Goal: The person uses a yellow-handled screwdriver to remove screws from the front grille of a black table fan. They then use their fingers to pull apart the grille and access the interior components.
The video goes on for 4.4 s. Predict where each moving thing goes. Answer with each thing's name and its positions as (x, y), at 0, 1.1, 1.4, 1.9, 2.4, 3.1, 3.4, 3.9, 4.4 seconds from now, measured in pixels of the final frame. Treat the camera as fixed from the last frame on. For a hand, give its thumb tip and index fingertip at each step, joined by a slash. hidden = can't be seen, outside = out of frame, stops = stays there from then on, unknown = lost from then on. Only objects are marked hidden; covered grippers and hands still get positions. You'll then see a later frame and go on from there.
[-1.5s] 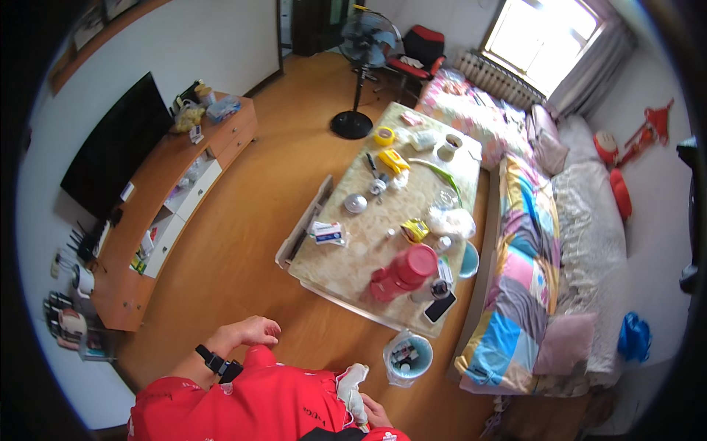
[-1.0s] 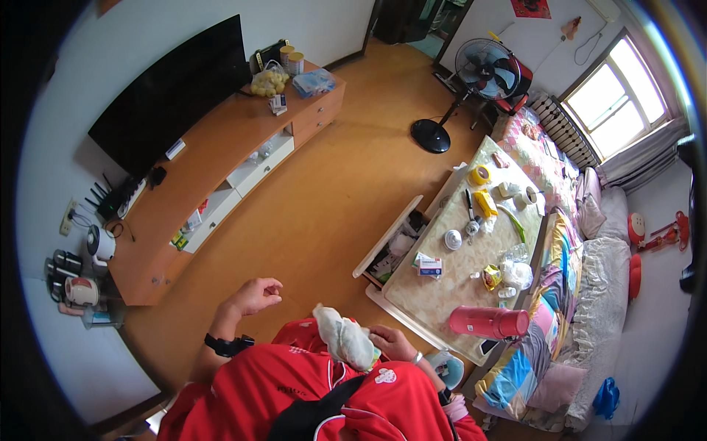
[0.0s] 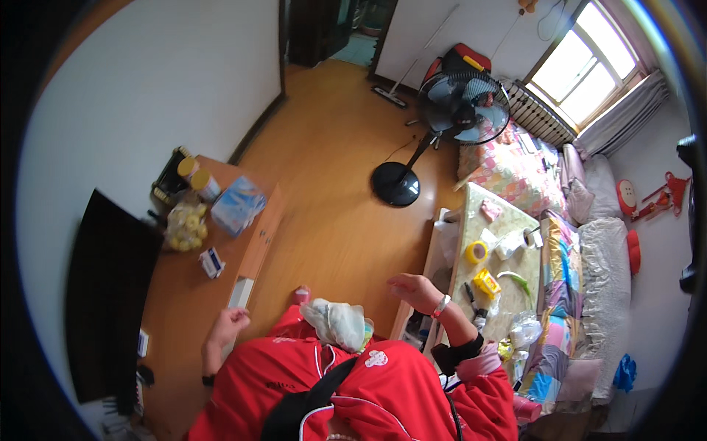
yellow-handled screwdriver: (476, 65) (476, 65) (476, 65) (476, 65) (479, 72) (485, 75) (481, 74) (484, 76) (487, 82)
left hand: (249, 321)/(249, 313) (358, 67)/(364, 66) (399, 56)/(404, 59) (425, 61)/(429, 65) (475, 78)/(477, 83) (501, 108)/(506, 113) (493, 102)/(497, 102) (493, 97)/(495, 97) (493, 98)/(498, 96)
right hand: (392, 292)/(388, 285) (436, 110)/(434, 111) (457, 87)/(457, 91) (473, 75)/(476, 89) (473, 87)/(482, 95) (471, 84)/(477, 88) (470, 81)/(475, 86) (473, 82)/(480, 86) (476, 83)/(482, 88)

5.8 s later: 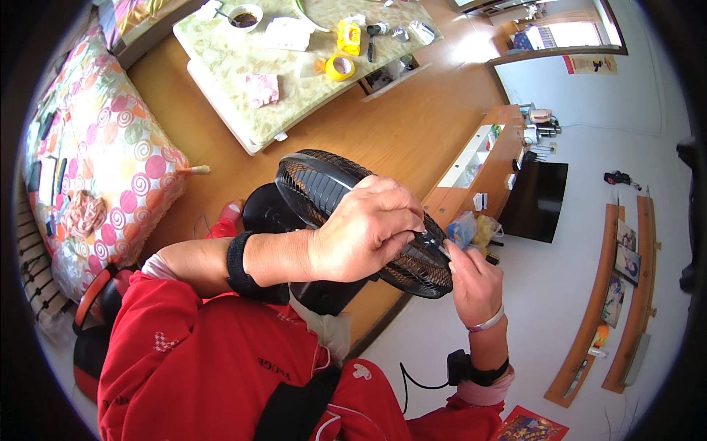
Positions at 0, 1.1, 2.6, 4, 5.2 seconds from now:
left hand: (405, 235)/(416, 229) (418, 228)/(419, 227) (407, 244)/(417, 227) (407, 232)/(422, 229) (405, 233)/(423, 217)

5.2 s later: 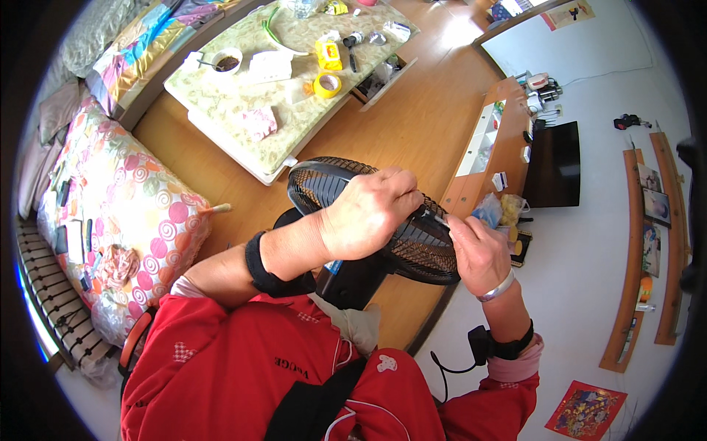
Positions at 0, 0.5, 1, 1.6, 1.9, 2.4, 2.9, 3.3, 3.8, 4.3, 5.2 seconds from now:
left hand: (401, 219)/(413, 200) (398, 209)/(412, 198) (400, 211)/(406, 204) (398, 207)/(405, 203) (397, 207)/(408, 203) (383, 220)/(407, 201) (377, 242)/(406, 199) (376, 256)/(406, 197) (390, 248)/(402, 199) (390, 247)/(405, 200) (407, 228)/(402, 195)
right hand: (451, 231)/(448, 218) (452, 234)/(446, 219) (451, 234)/(445, 218) (448, 235)/(443, 217) (447, 239)/(442, 214) (443, 241)/(445, 231) (447, 235)/(449, 231) (448, 231)/(448, 228) (443, 231)/(450, 232) (451, 240)/(448, 228) (434, 236)/(444, 235)

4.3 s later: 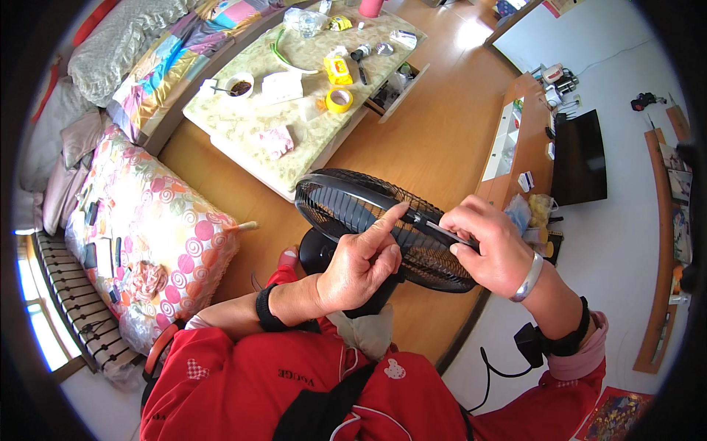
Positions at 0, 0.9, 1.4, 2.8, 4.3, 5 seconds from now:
yellow-handled screwdriver: (457, 237) (448, 239) (441, 225) (454, 236) (466, 238) (463, 237)
left hand: (390, 251)/(401, 202) (406, 231)/(398, 197) (405, 204)/(392, 196) stops
right hand: (455, 241)/(449, 228) (436, 238)/(446, 236) (437, 223)/(446, 215) (458, 253)/(455, 231) (470, 246)/(472, 226) (469, 254)/(474, 232)

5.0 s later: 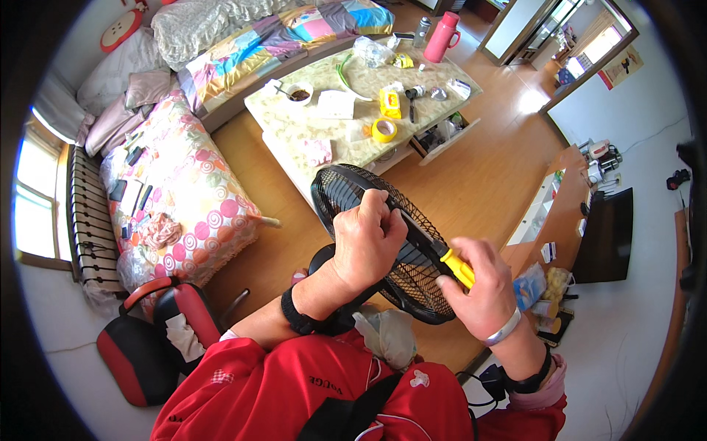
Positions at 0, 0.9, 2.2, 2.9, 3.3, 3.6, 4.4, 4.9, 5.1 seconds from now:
yellow-handled screwdriver: (444, 252) (439, 254) (446, 253) (450, 256) (462, 256) (468, 260) (473, 267) stops
right hand: (447, 273)/(455, 249) (444, 267)/(451, 259) (451, 271)/(456, 250) (458, 264)/(456, 260) (467, 266)/(465, 262) (473, 268)/(469, 266) (472, 281)/(478, 266) (473, 281)/(477, 266) (468, 285)/(475, 265)

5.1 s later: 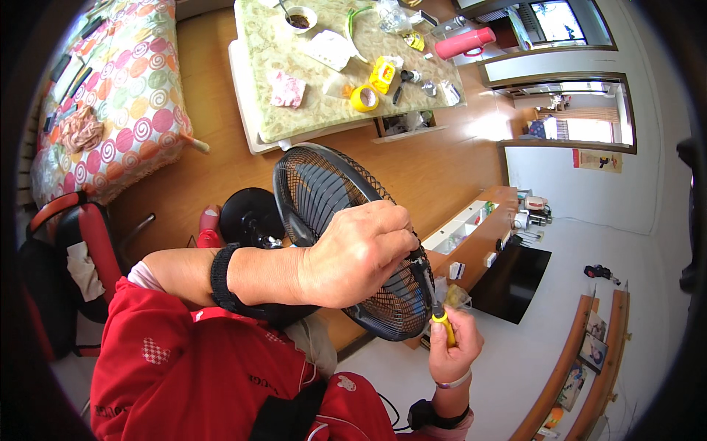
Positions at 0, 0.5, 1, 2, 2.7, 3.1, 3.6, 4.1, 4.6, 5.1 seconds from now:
right hand: (429, 325)/(444, 311) (429, 327)/(443, 319) (432, 319)/(447, 303) (435, 318)/(432, 312) (435, 313)/(452, 296) (440, 315)/(423, 323) (435, 318)/(447, 311) (434, 322)/(439, 312) (428, 323)/(436, 315) (435, 318)/(430, 314)

